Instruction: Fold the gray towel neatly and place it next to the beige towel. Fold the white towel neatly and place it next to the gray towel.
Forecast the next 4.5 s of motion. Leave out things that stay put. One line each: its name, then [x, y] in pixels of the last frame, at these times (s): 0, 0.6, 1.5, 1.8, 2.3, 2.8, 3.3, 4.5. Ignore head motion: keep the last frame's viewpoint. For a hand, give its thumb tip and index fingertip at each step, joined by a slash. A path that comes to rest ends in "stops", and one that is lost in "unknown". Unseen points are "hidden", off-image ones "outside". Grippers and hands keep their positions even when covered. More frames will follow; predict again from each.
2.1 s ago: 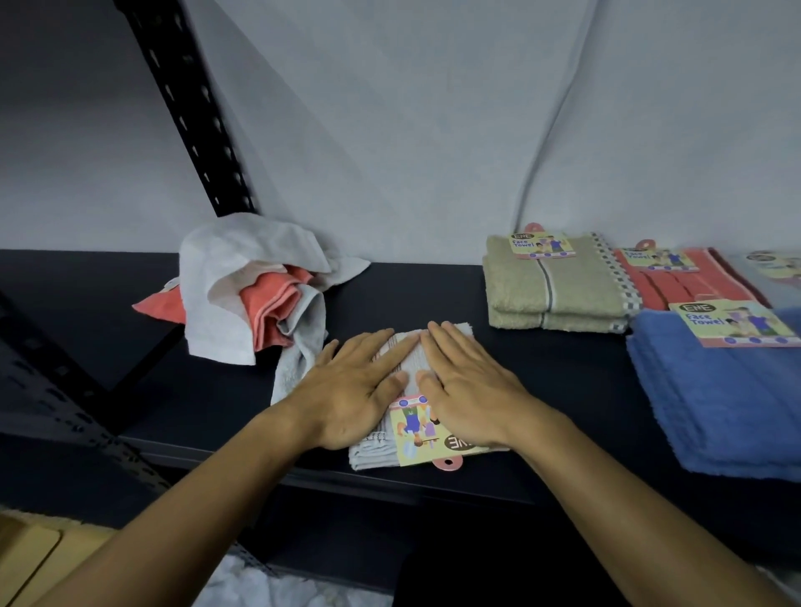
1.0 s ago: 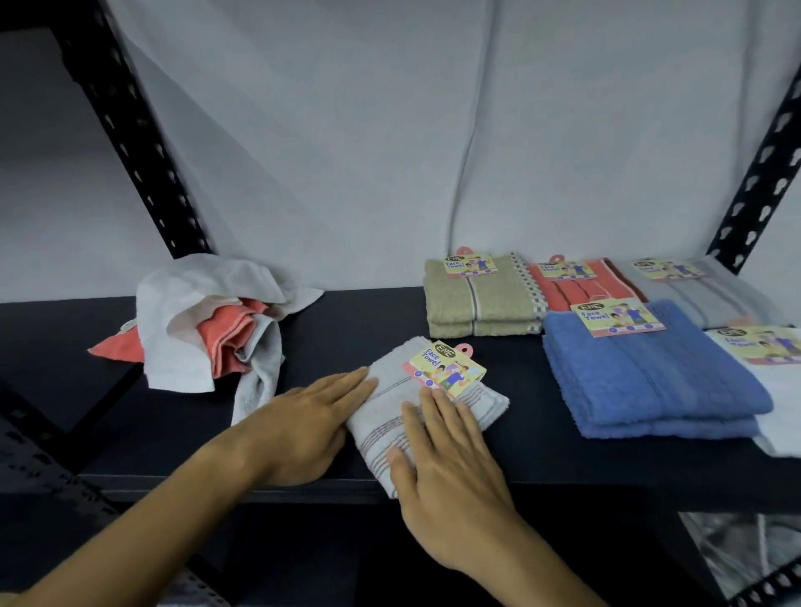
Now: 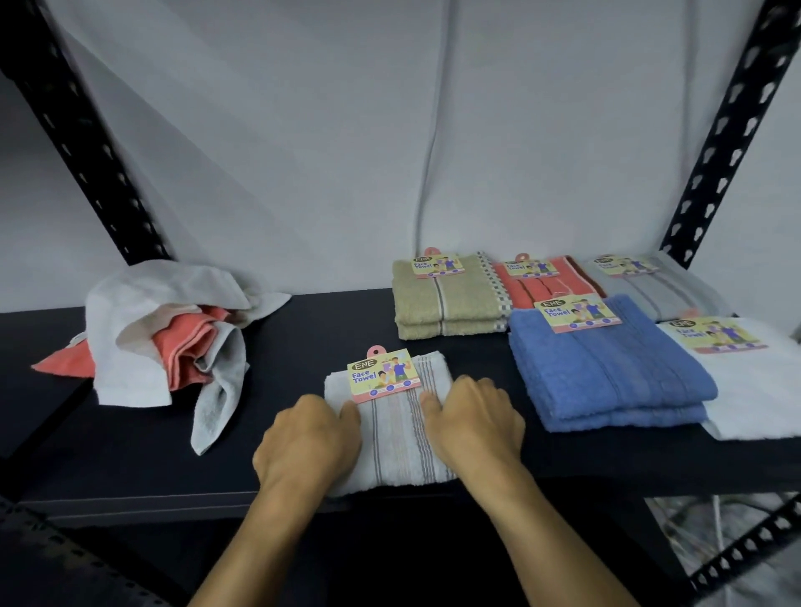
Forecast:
gray striped face towel: [390, 423] [524, 319] [700, 254] [696, 257] [691, 260] [704, 258] [684, 259] hidden
left hand: [345, 399]/[322, 422] [401, 325]/[377, 335] [616, 256]/[593, 240] [615, 257]/[594, 242] [613, 260]/[594, 244] [670, 268]/[637, 242] [656, 281]/[627, 262] [155, 287]/[113, 273]
right hand: [427, 384]/[456, 391] [480, 313]/[497, 309] [693, 241]/[697, 252] [691, 245]/[696, 257] [688, 246]/[690, 259] [686, 249]/[677, 236] [663, 277]/[659, 257] [215, 311]/[217, 287]

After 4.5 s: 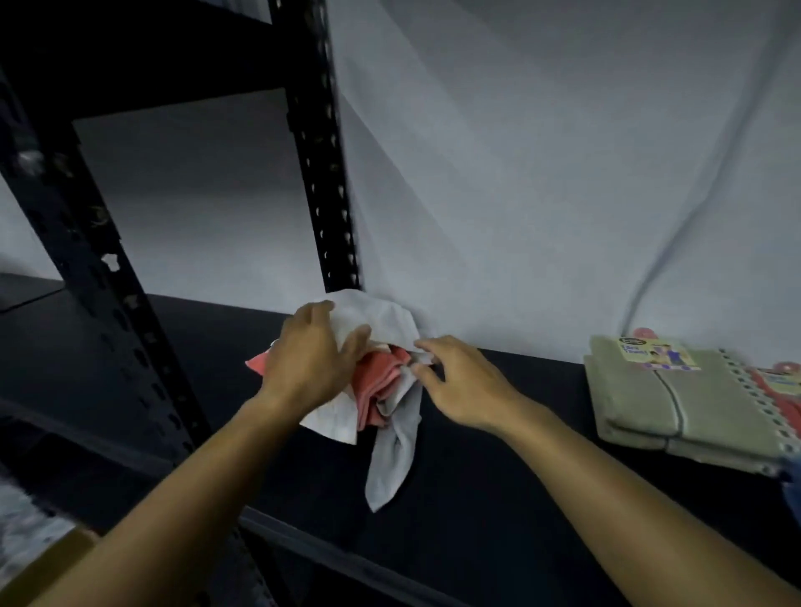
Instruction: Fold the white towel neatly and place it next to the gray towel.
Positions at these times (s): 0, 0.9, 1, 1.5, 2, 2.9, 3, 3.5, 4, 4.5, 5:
white face towel: [354, 344] [341, 273] [346, 251] [442, 330] [603, 396] [741, 430] [774, 432] outside outside outside [546, 477]
left hand: [364, 326]/[329, 304] [308, 238]/[314, 238] [309, 212]/[316, 216] [391, 291]/[404, 298] [483, 377]/[505, 358] [579, 236]/[575, 226] [567, 232]/[564, 218] [532, 243]/[540, 238] [532, 218]/[540, 222] [528, 203]/[544, 210] [472, 336]/[462, 363]
right hand: [410, 361]/[411, 333] [386, 337]/[405, 311] [418, 303]/[426, 291] [488, 380]/[474, 315] [618, 380]/[610, 403] [725, 68]/[737, 13] outside/[771, 88] [774, 220]/[778, 199] outside/[797, 165] outside [593, 323]/[577, 320]

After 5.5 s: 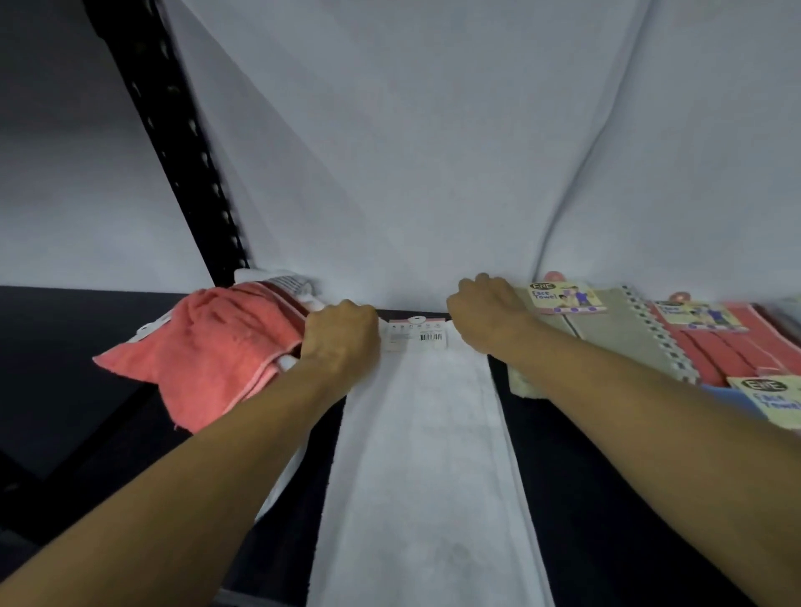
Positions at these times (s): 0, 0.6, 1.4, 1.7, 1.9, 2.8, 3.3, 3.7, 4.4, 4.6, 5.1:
white face towel: [423, 457] [429, 472] [429, 491] [433, 502] [435, 503] [435, 499] [456, 552] [467, 520] [439, 461] [450, 498] [441, 401]
left hand: [367, 325]/[359, 319] [391, 412]/[378, 409] outside outside outside outside/[374, 599] outside [362, 436]/[369, 426] [372, 390]/[362, 383] [369, 422]/[360, 418] [363, 327]/[354, 326]
right hand: [472, 306]/[460, 303] [479, 363]/[453, 350] outside outside outside outside outside [553, 431]/[557, 431] [491, 387]/[476, 381] [496, 404]/[494, 414] [532, 332]/[512, 321]

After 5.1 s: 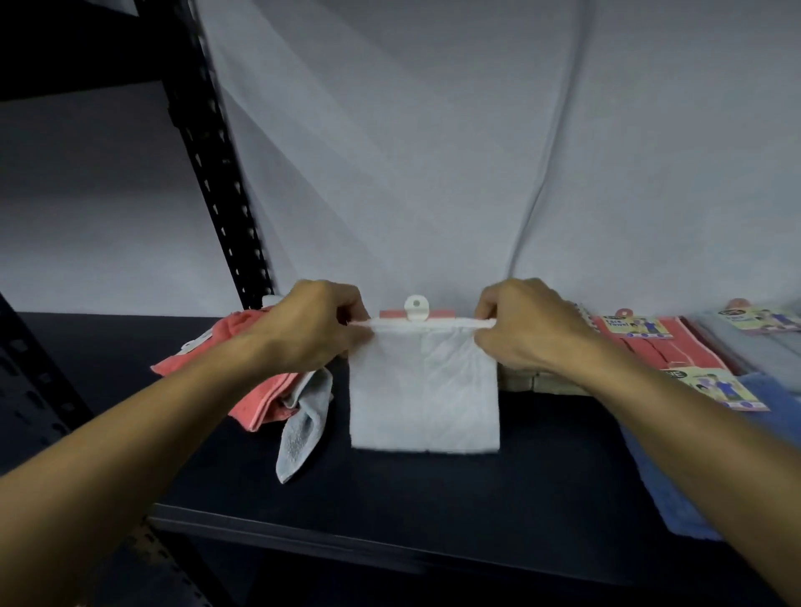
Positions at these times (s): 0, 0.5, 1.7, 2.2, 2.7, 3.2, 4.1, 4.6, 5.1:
white face towel: [423, 382] [428, 442] [423, 453] [427, 453] [432, 465] [450, 468] [443, 464] [631, 407] outside
left hand: [367, 330]/[361, 329] [367, 507]/[362, 512] [411, 429]/[416, 394] [421, 470]/[386, 505] [411, 457]/[418, 418] [436, 503]/[407, 501] [405, 442]/[388, 451] [636, 375]/[595, 360] outside
right hand: [486, 331]/[474, 325] [510, 531]/[509, 524] [430, 425]/[435, 385] [479, 468]/[473, 447] [451, 505]/[493, 527] [512, 445]/[469, 414] [512, 439]/[525, 433] outside outside

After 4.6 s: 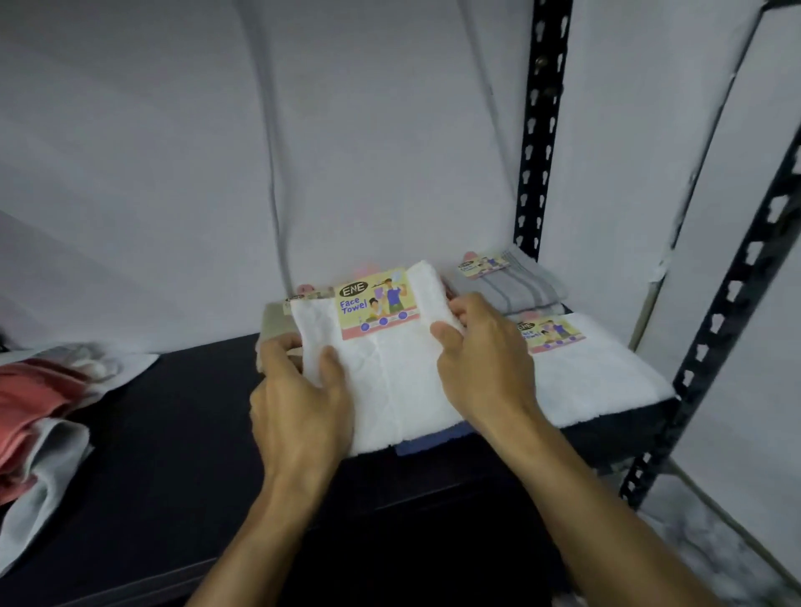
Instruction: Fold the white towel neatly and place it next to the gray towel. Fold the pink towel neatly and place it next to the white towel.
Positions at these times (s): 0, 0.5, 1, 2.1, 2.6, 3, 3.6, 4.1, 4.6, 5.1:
white face towel: [386, 363] [557, 335] [557, 364] [552, 370] [585, 349] [585, 349] hidden hidden hidden hidden
coral pink face towel: [28, 413] [28, 413] [28, 413] [28, 413] [28, 413] [28, 413] [15, 431] [25, 440] outside [37, 380]
left hand: [326, 342]/[302, 338] [522, 314]/[497, 296] [532, 334]/[514, 308] [555, 359]/[541, 326] [435, 365]/[438, 356] [191, 440]/[197, 416] outside outside outside outside
right hand: [441, 318]/[446, 305] [625, 299]/[620, 285] [624, 324]/[620, 314] [575, 347]/[571, 315] [501, 317]/[492, 294] [265, 385]/[257, 356] [6, 429]/[17, 395] outside outside outside

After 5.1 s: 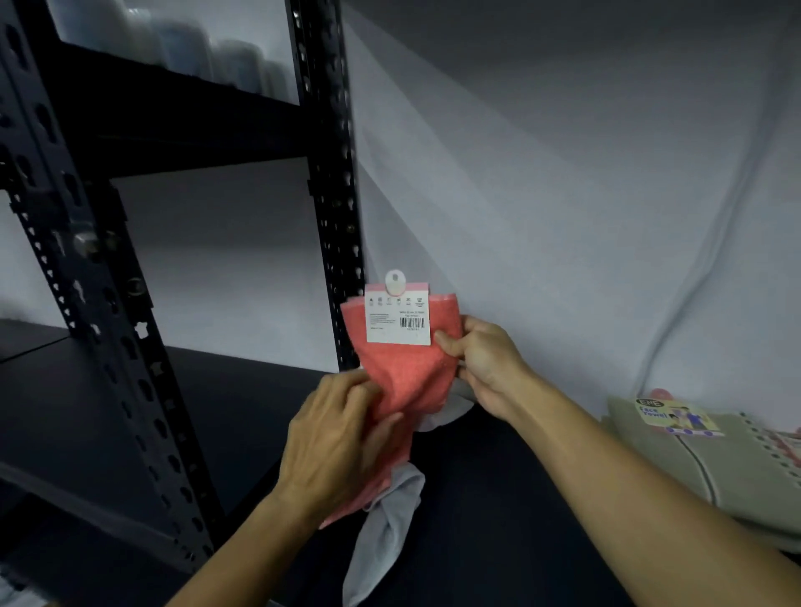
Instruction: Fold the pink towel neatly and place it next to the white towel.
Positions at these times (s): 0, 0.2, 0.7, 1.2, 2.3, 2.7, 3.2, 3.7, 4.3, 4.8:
coral pink face towel: [398, 394] [383, 386] [519, 387] [618, 520] [557, 589] outside outside outside outside outside
left hand: [398, 413]/[378, 387] [381, 325]/[311, 272] [453, 262]/[494, 211] [531, 319]/[539, 319] [459, 502]/[448, 472] [462, 561]/[456, 565] [461, 568]/[453, 569] [460, 582]/[456, 603] [556, 522]/[567, 545] outside
right hand: [433, 339]/[426, 324] [429, 305]/[421, 284] [541, 216]/[529, 192] [655, 295]/[638, 321] [530, 603]/[525, 563] outside [746, 584]/[740, 602] outside/[575, 579] [724, 575]/[648, 541] outside

